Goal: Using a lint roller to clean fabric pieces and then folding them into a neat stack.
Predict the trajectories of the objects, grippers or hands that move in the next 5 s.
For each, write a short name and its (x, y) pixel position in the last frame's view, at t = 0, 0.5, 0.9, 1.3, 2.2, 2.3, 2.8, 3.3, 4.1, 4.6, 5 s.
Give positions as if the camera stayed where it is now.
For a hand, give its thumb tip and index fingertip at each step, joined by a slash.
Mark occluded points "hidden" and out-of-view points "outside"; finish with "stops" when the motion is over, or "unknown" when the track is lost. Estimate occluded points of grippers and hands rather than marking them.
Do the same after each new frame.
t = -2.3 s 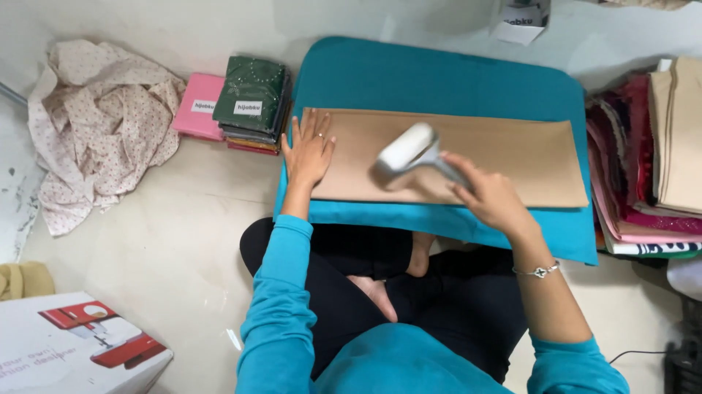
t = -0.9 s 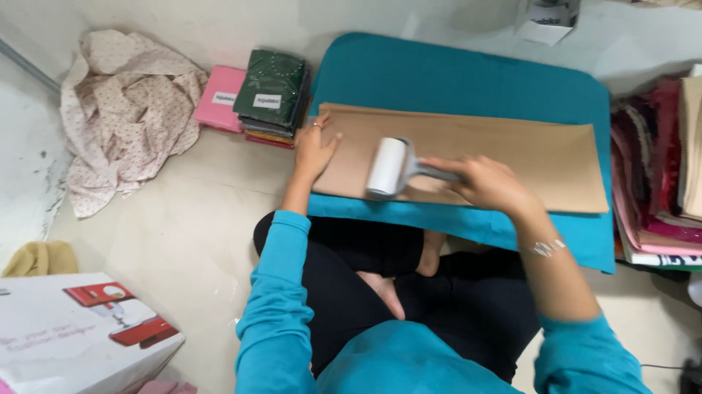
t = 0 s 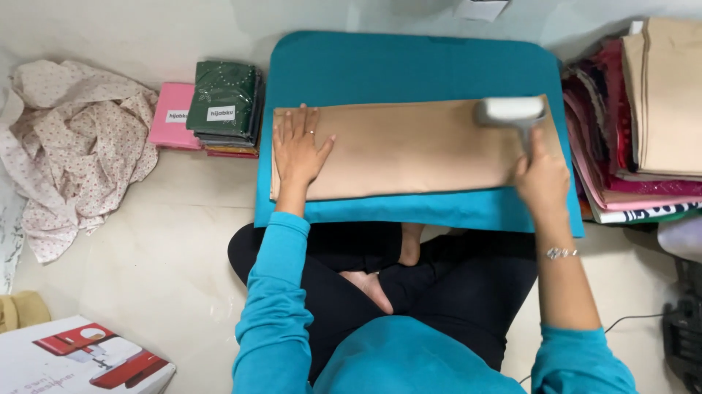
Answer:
white lint roller with grey handle: (520, 120) (551, 177) (544, 115) (558, 177) (529, 58) stops
beige folded fabric piece: (415, 148) (415, 148) (415, 148) (415, 148) (411, 155) (412, 155) (444, 90) (412, 139) stops
left hand: (335, 138)/(315, 109) (331, 138)/(313, 107) (330, 136)/(310, 105) (332, 136)/(311, 105) (299, 120)/(297, 122) (299, 121)/(296, 125) (251, 72)/(252, 60) (300, 181)/(291, 178) (277, 186)/(282, 181) (276, 178)/(279, 173) (272, 183)/(278, 178)
right hand: (521, 156)/(529, 127) (552, 218)/(565, 187) (543, 161)/(556, 130) (560, 230)/(573, 198) (506, 120)/(499, 97) (510, 120)/(512, 102) (643, 66)/(652, 55) (550, 189)/(542, 177) (550, 187)/(551, 178) (551, 189)/(551, 177) (563, 188)/(557, 177)

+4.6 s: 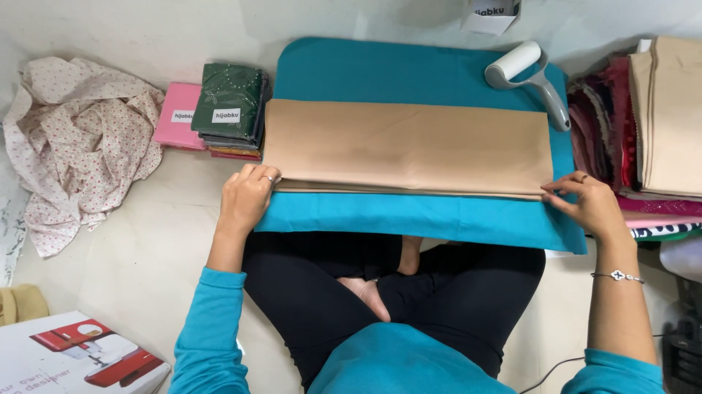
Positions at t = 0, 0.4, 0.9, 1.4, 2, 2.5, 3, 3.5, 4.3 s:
white lint roller with grey handle: (525, 74) (525, 74) (525, 74) (519, 59) (396, 119) (486, 164) (414, 146) (295, 119) (333, 135)
left hand: (271, 179)/(274, 174) (267, 184)/(273, 179) (272, 189)/(274, 184) (370, 169)/(349, 128) (370, 173)/(348, 129) (325, 158)/(306, 130) (313, 152)/(294, 129) (283, 145)/(258, 123) (278, 155)/(266, 130)
right hand: (548, 199)/(548, 187) (560, 199)/(554, 188) (555, 206)/(550, 199) (545, 98)/(552, 75) (439, 139)/(422, 116) (537, 189)/(521, 160) (467, 158)/(446, 135) (337, 136)/(316, 115) (360, 164)/(352, 139)

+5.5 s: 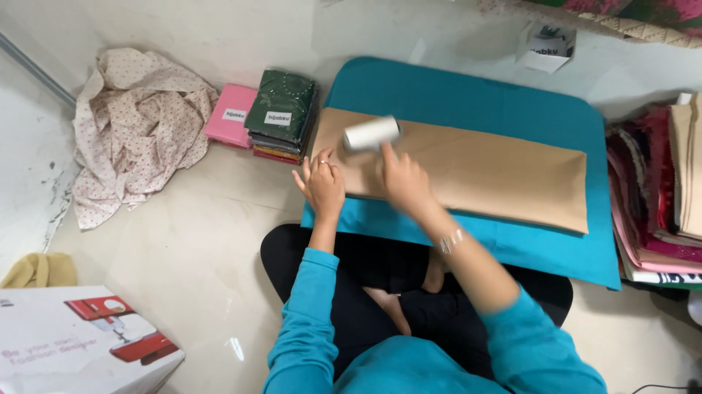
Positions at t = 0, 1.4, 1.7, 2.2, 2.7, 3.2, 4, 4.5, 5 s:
white lint roller with grey handle: (375, 140) (468, 194) (473, 191) (494, 208) (538, 145) (581, 197) (584, 188) (580, 235) (566, 161)
left hand: (331, 170)/(333, 152) (373, 185)/(344, 153) (401, 173)/(391, 152) (442, 195)/(426, 154) (446, 200)/(428, 154) stops
right hand: (383, 170)/(384, 147) (468, 230)/(477, 202) (479, 228)/(486, 202) (498, 248)/(504, 222) (535, 177)/(546, 158) (572, 227)/(588, 209) (574, 218)/(589, 200) (582, 267)/(597, 245) (559, 188)/(571, 170)

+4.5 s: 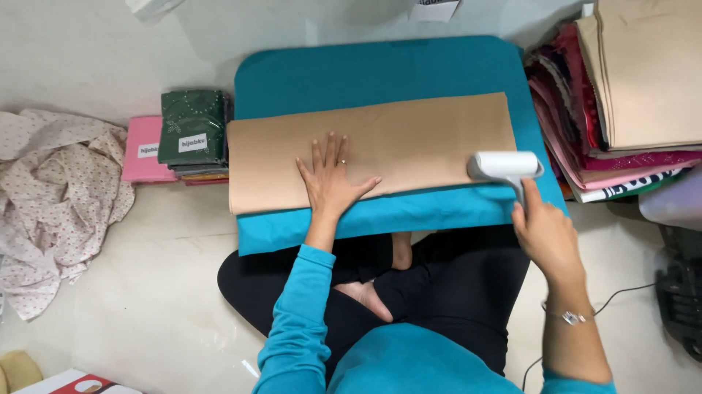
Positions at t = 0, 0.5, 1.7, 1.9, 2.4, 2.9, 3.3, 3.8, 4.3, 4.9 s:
white lint roller with grey handle: (510, 173) (480, 102) (442, 179) (407, 143) (273, 149) (345, 157) (424, 157) (385, 136) (492, 109) (637, 78)
left hand: (380, 181)/(345, 137) (377, 180)/(347, 138) (375, 181)/(344, 139) (334, 174)/(313, 145) (248, 193)/(223, 177) (279, 191)/(247, 172) (308, 171)/(288, 154) (347, 163)/(322, 137) (359, 167)/(325, 137) (361, 169)/(323, 136)
right hand: (519, 204)/(528, 178) (482, 131)/(489, 109) (461, 218)/(456, 188) (441, 166)/(425, 145) (302, 146)/(277, 141) (381, 162)/(358, 153) (460, 173)/(440, 153) (420, 160)/(405, 139) (499, 145)/(502, 119) (646, 129)/(675, 110)

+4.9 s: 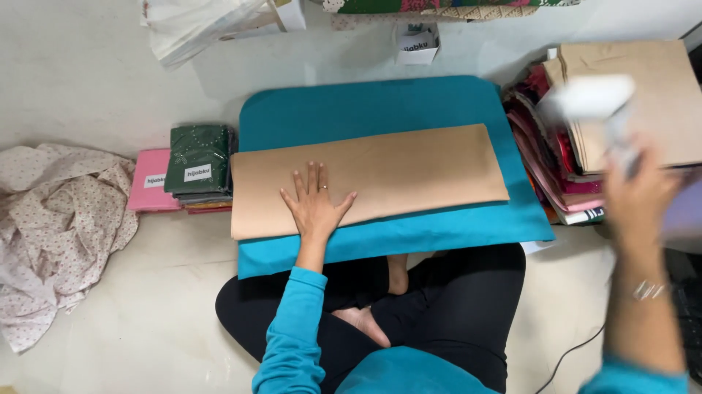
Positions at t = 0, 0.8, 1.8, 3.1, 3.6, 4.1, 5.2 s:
white lint roller with grey handle: (599, 112) hidden (620, 62) stops
beige folded fabric piece: (369, 181) (369, 181) (369, 181) (373, 176) (396, 134) (390, 187) (384, 186)
left hand: (356, 195)/(321, 164) (357, 194)/(320, 165) (355, 197)/(324, 165) (239, 215)/(249, 199) (172, 130)/(171, 112) (269, 174)/(257, 187) (329, 179)/(322, 158)
right hand: (611, 155)/(634, 138) (561, 58)/(563, 29) (409, 183)/(410, 163) (506, 196)/(489, 174) (596, 99)/(592, 88) (498, 150)/(502, 151) (406, 167)/(415, 149)

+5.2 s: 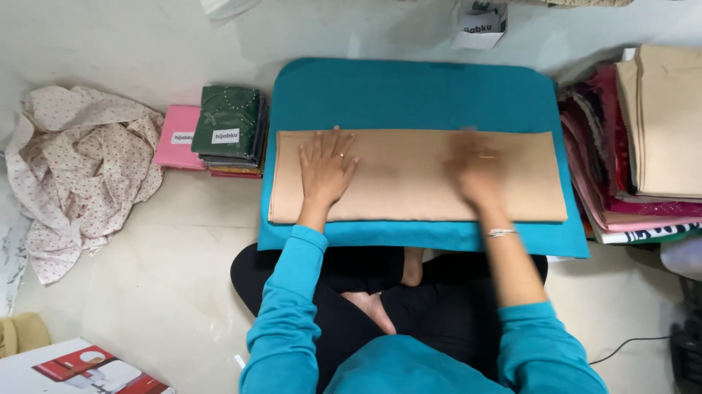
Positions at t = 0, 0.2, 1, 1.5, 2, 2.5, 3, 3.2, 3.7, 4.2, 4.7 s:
beige folded fabric piece: (417, 176) (417, 176) (391, 172) (347, 177) (353, 165) (349, 171) (352, 171) (354, 170) (421, 166) stops
left hand: (356, 159)/(352, 136) (357, 160)/(353, 136) (433, 163)/(422, 134) (297, 163)/(309, 153) (286, 148)/(296, 141) (297, 156)/(281, 146) (303, 179)/(278, 176) (307, 170)/(287, 161) (364, 163)/(355, 160) (395, 174)/(382, 143) (395, 177)/(378, 148)
right hand: (441, 158)/(452, 139) (521, 162)/(543, 146) (477, 152)/(486, 129) (382, 230)/(375, 176) (408, 207)/(405, 193) (377, 169)/(376, 142) (397, 158)/(413, 129) (404, 167)/(399, 139) (481, 166)/(490, 140) (653, 88)/(679, 64) outside

